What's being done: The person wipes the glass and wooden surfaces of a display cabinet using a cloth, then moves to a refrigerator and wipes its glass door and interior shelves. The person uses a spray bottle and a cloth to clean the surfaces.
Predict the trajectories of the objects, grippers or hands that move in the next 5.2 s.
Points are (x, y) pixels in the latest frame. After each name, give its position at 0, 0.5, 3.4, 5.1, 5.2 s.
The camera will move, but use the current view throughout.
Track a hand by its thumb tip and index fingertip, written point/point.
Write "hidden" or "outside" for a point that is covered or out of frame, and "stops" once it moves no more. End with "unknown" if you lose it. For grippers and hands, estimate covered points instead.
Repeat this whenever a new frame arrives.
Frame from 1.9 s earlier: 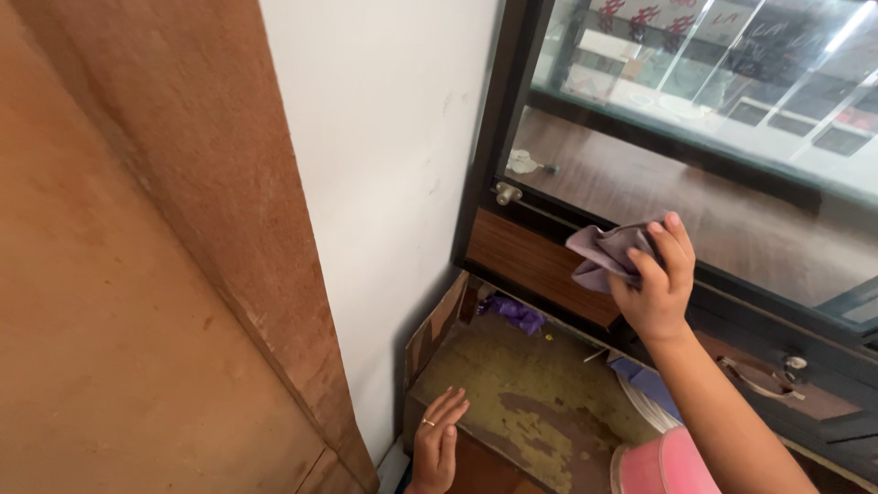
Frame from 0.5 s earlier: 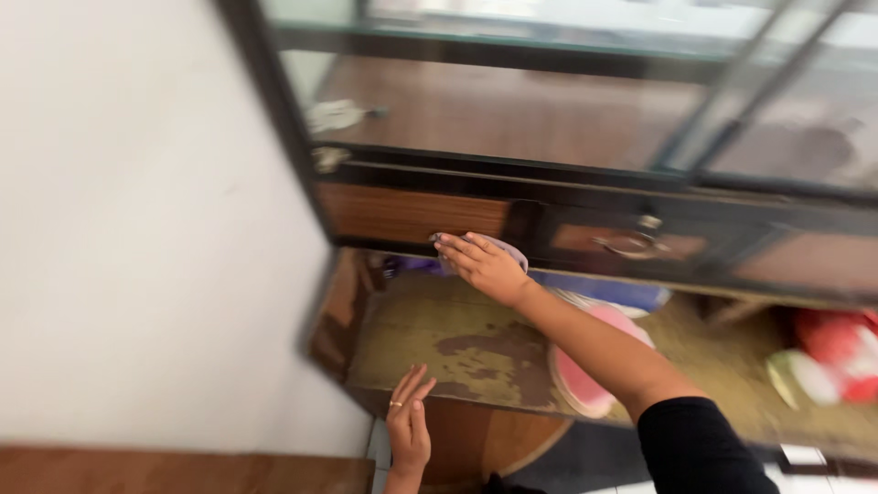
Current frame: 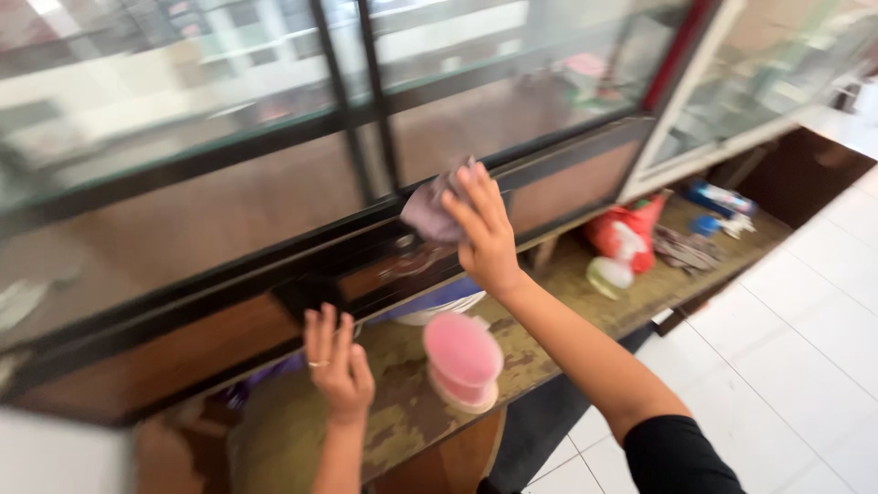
purple cleaning cloth: (436, 209) (528, 160) (596, 150) (511, 222) (529, 255)
left hand: (351, 346)/(349, 318) (375, 286)/(350, 254) (361, 249)/(399, 270) unknown
right hand: (469, 227)/(447, 198) (515, 183)/(527, 145) (588, 156)/(595, 136) (531, 244)/(518, 214) (546, 266)/(533, 239)

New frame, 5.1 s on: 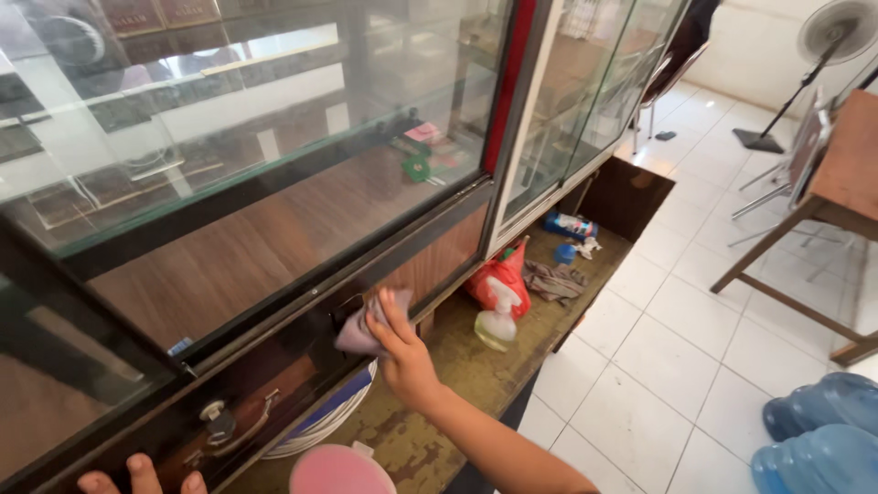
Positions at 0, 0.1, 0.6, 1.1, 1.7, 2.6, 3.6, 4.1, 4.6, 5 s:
purple cleaning cloth: (368, 325) (400, 355) (519, 488) (491, 486) outside outside (419, 470) (403, 442) (403, 413) (439, 383)
pink lidded plastic container: (340, 473) (340, 473) (340, 473) (352, 488) (366, 474) outside outside stops
right hand: (398, 345)/(374, 315) (422, 362)/(400, 335) (538, 458)/(519, 454) (505, 460)/(499, 442) (390, 485)/(375, 470) outside (433, 471)/(420, 447) (397, 479)/(381, 447) (430, 423)/(417, 415) (465, 397)/(463, 381)

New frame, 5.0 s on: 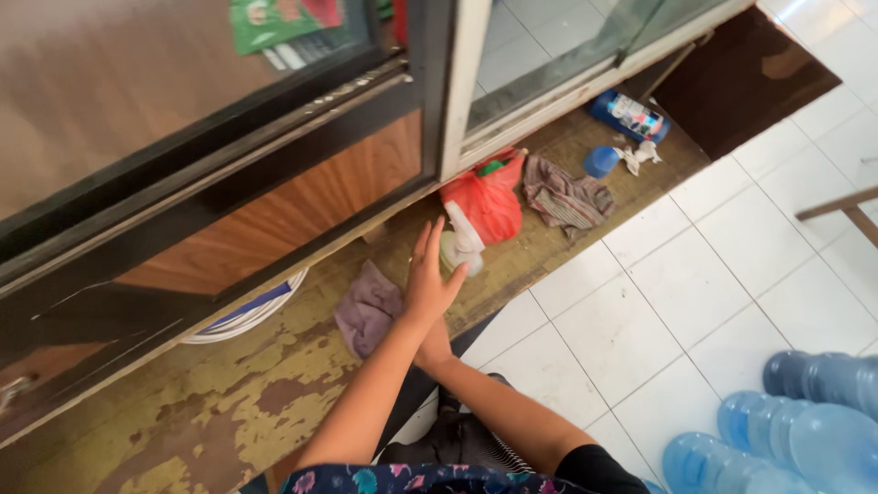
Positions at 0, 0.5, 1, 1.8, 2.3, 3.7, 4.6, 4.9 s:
purple cleaning cloth: (368, 310) (369, 306) (415, 280) (474, 274) (455, 278) (463, 360) (535, 269) (550, 279)
clear spray bottle with white trigger: (462, 244) (459, 241) (375, 304) (358, 293) (353, 293) (360, 291) stops
left hand: (466, 265)/(439, 221) (479, 244)/(450, 215) (394, 301)/(366, 281) (374, 284)/(349, 265) (371, 284)/(340, 260) (374, 369)/(363, 348) (481, 263)/(477, 251) (532, 202)/(474, 169)
right hand: (393, 334)/(400, 310) (363, 353)/(353, 322) (431, 302)/(424, 292) (484, 292)/(480, 278) (466, 305)/(462, 280) (470, 363)/(453, 352) (546, 266)/(528, 257) (561, 274)/(544, 263)

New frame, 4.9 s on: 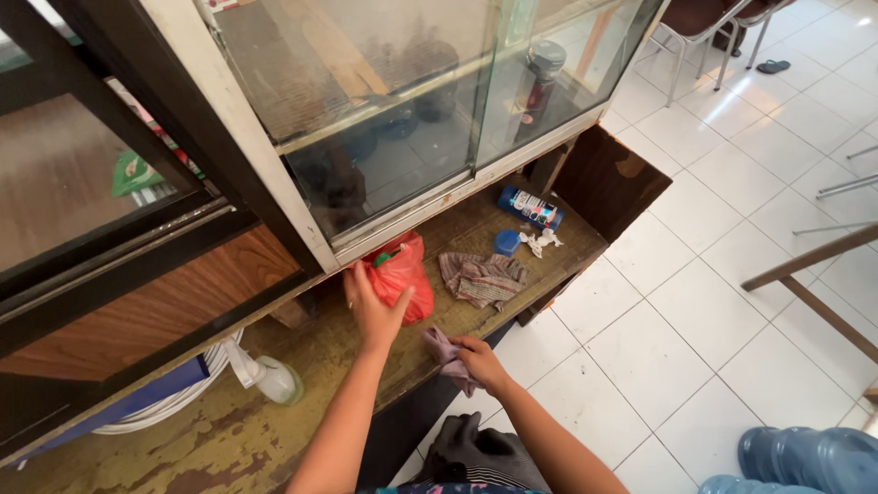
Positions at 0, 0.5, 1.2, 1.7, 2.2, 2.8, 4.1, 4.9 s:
purple cleaning cloth: (451, 358) (501, 362) (432, 321) (406, 275) (450, 325) (417, 344) (515, 352) (397, 294)
red plastic bag: (399, 279) (404, 282) (368, 317) (368, 315) (379, 305) (380, 303) (343, 306) (343, 306)
striped brown rag: (481, 279) (481, 279) (481, 279) (481, 279) (481, 279) (481, 279) (483, 276) (380, 362)
left hand: (410, 289)/(358, 261) (390, 263)/(379, 256) (338, 315)/(333, 315) (344, 324)/(339, 323) (387, 296)/(338, 281) (369, 305)/(346, 293) (479, 307)/(475, 280) (371, 383)/(357, 380)
right hand: (460, 353)/(447, 343) (511, 353)/(500, 341) (422, 336)/(425, 305) (410, 285)/(400, 263) (467, 342)/(450, 325) (418, 341)/(406, 310) (533, 354)/(518, 343) (415, 301)/(398, 298)

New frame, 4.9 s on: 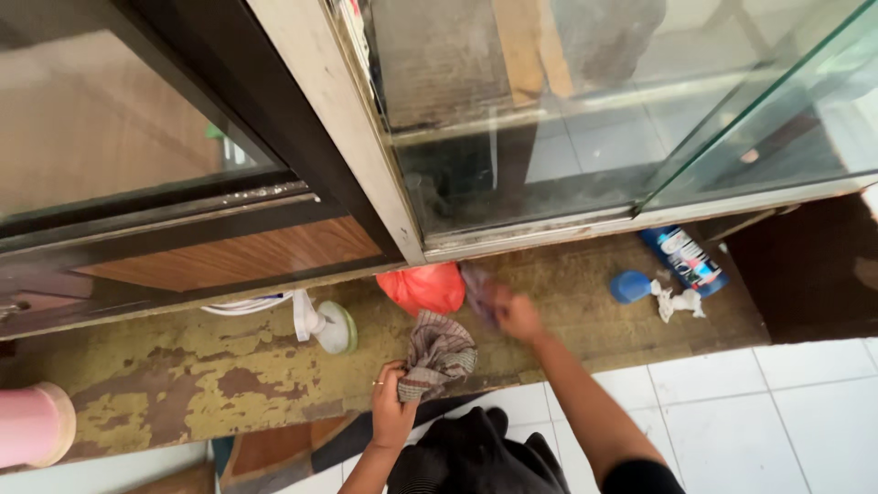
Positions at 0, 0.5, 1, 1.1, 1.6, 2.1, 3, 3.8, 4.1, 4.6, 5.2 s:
purple cleaning cloth: (481, 292) (570, 323) (551, 371) (554, 387) (577, 353) (567, 342) (726, 424) (719, 309) (735, 308) (734, 298) (759, 351)
striped brown rag: (438, 354) (493, 311) (504, 273) stops
crumpled white tissue: (678, 302) (678, 302) (678, 302) (678, 302) (678, 302) (678, 302) (682, 300) (606, 262) (613, 282) (657, 317) (654, 330)
left hand: (419, 384)/(406, 374) (472, 345)/(460, 329) (491, 320)/(474, 293) (477, 336)/(469, 314) (449, 361)/(449, 357) (531, 367)/(529, 360) (696, 324)/(693, 308) (621, 277)/(622, 264) (627, 297)/(630, 283) (673, 332)/(683, 317) (673, 349)/(684, 334)
right hand: (497, 308)/(481, 297) (598, 336)/(580, 324) (569, 377)/(554, 370) (571, 388)/(554, 382) (593, 361)/(588, 345) (561, 346)/(550, 325) (745, 416)/(738, 389) (739, 294)/(735, 272) (720, 313)/(720, 287) (727, 300)/(727, 269) (747, 372)/(762, 328)

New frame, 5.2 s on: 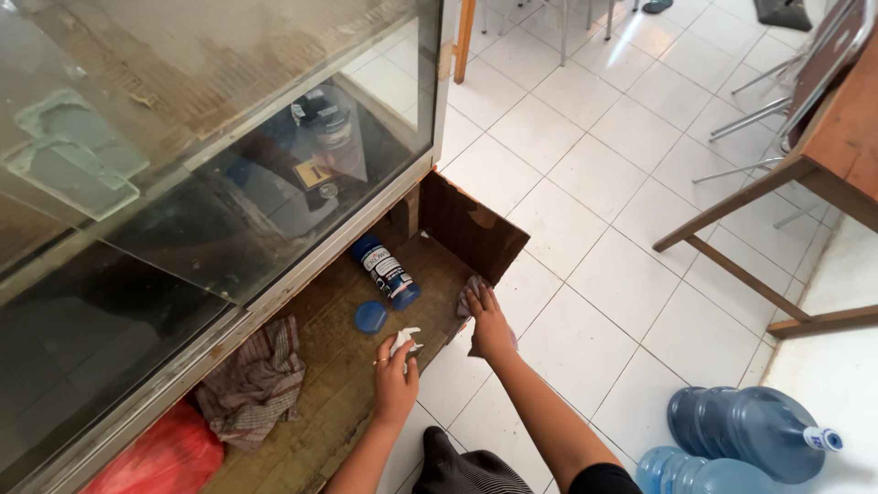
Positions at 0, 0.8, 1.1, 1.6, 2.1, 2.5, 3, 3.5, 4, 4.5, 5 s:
purple cleaning cloth: (477, 307) (465, 324) (416, 315) (300, 465) (395, 360) outside outside (290, 457) (322, 407) (297, 490) (329, 451)
crumpled white tissue: (405, 343) (438, 256) stops
left hand: (413, 358)/(412, 340) (423, 333)/(424, 318) (323, 430)/(325, 417) outside outside outside outside outside outside outside outside
right hand: (481, 328)/(468, 289) (468, 313)/(470, 304) (409, 331)/(416, 305) (307, 479)/(288, 460) (391, 372)/(389, 345) outside (289, 464)/(290, 439) (307, 437)/(306, 417) (296, 426)/(305, 381) outside/(277, 469) (347, 477)/(333, 453)

